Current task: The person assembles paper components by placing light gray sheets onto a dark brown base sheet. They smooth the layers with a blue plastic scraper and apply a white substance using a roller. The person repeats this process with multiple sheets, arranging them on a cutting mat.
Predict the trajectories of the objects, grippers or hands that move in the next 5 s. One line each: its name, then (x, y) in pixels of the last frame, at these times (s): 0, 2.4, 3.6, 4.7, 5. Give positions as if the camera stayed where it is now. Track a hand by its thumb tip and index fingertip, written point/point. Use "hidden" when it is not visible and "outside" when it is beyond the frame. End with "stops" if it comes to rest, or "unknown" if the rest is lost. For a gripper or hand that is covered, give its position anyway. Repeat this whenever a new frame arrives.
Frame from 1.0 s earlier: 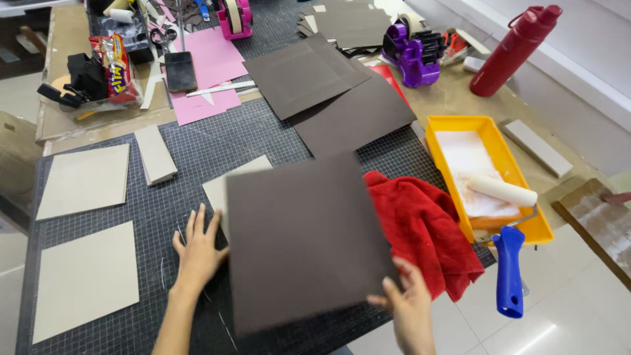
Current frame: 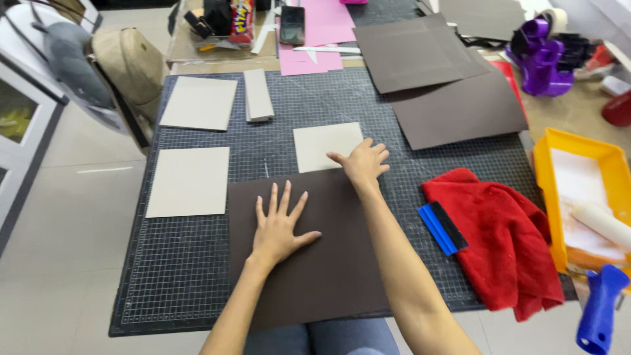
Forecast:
dark brown base sheet: (308, 248) (353, 210) stops
light gray square board: (328, 147) (357, 208) stops
stack of light gray strips: hidden outside (310, 239) (325, 270) (305, 220)
right hand: (333, 157)/(370, 146) outside (327, 271)/(322, 248) (315, 288)/(314, 274) (312, 252)/(304, 220)

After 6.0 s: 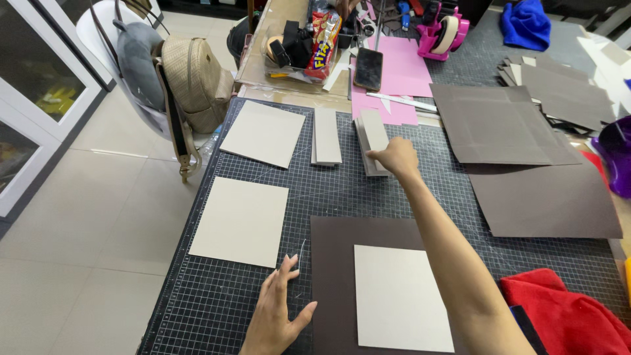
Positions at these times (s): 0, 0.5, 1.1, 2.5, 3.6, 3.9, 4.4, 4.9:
thin bunch of light gray strips: hidden hidden hidden outside outside (458, 330) (445, 203) (456, 218)
left hand: (315, 306)/(287, 259) (317, 304)/(284, 256) (315, 305)/(282, 256) outside outside outside/(371, 348) outside/(355, 342) outside/(366, 331)
right hand: (367, 155)/(388, 153) (309, 147)/(341, 144) (318, 143)/(336, 149) outside outside outside/(446, 340) (434, 223)/(466, 211) outside/(383, 350)

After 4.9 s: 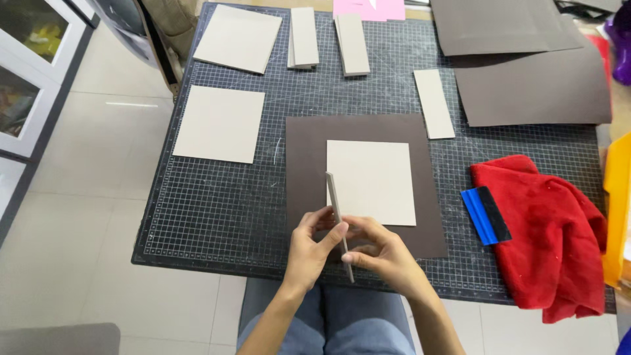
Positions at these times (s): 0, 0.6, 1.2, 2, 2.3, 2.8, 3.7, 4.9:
light gray square board: (371, 181) (371, 181) (371, 181) (361, 183) (359, 185) stops
light gray cardboard strip: (339, 227) (299, 180) (305, 186) (306, 184) (305, 184) (305, 185) stops
light gray cardboard strip: (341, 227) (427, 180) (417, 177) (407, 177) (403, 178) (393, 182) (390, 181) (413, 182)
left hand: (344, 228)/(336, 210) (315, 186)/(281, 156) (326, 230)/(315, 188) (326, 229)/(323, 198) (325, 228)/(322, 198) (326, 231)/(323, 198) (326, 229)/(321, 199) (323, 230)/(319, 204)
right hand: (353, 258)/(349, 221) (422, 188)/(449, 174) (399, 190)/(437, 173) (396, 192)/(428, 177) (382, 199)/(414, 177) (377, 205)/(407, 171) (373, 201)/(400, 167) (392, 187)/(430, 171)

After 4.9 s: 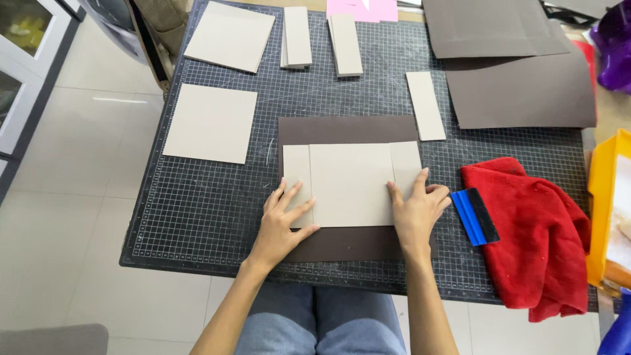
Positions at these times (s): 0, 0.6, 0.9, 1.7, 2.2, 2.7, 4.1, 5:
light gray cardboard strip: (408, 180) (406, 175) (365, 231) (354, 237) (355, 237) (355, 237) (356, 243) (410, 178)
right hand: (387, 185)/(425, 169) (398, 181)/(423, 166) (391, 239)/(381, 231) (370, 254)/(358, 237) (383, 250)/(390, 203) (384, 250)/(391, 204) (379, 249)/(380, 215) (391, 183)/(431, 168)

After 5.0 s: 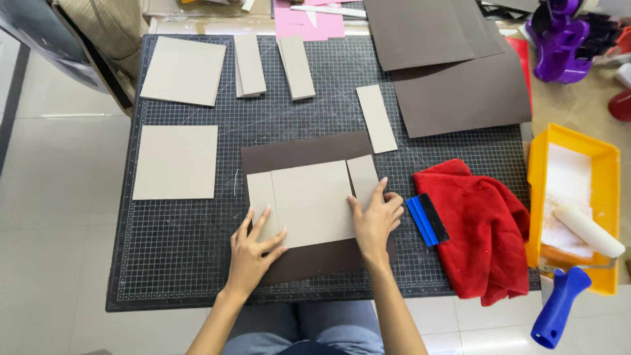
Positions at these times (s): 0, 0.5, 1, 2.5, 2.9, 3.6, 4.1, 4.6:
paint roller with blue handle: (572, 279) (572, 279) (572, 279) (568, 273) (611, 285) (616, 250) (626, 286) (630, 221)
left hand: (286, 249)/(285, 234) (287, 250)/(286, 233) (287, 250)/(286, 231) (449, 271)/(457, 253) (542, 277)/(560, 265) (538, 276)/(560, 266) (546, 276)/(564, 266) (543, 275)/(559, 265)
right hand: (349, 198)/(385, 179) (351, 198)/(382, 182) (350, 197)/(380, 183) (538, 297)/(595, 282) (601, 318)/outside outside outside outside

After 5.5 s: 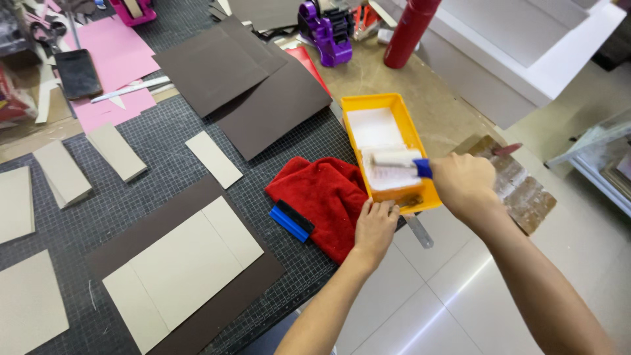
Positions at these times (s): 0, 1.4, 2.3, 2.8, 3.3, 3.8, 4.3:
paint roller with blue handle: (421, 168) (335, 251) (195, 268) (219, 261) (249, 277) (253, 271) (227, 239)
left hand: (391, 214)/(395, 200) (267, 290)/(247, 268) (278, 284)/(263, 267) (277, 286)/(264, 265) (271, 287)/(254, 264) (279, 288)/(249, 263) (278, 290)/(249, 265)
right hand: (450, 164)/(443, 169) (348, 297)/(344, 278) (211, 304)/(204, 272) (238, 300)/(231, 264) (256, 304)/(244, 263) (257, 294)/(245, 253) (248, 279)/(242, 244)

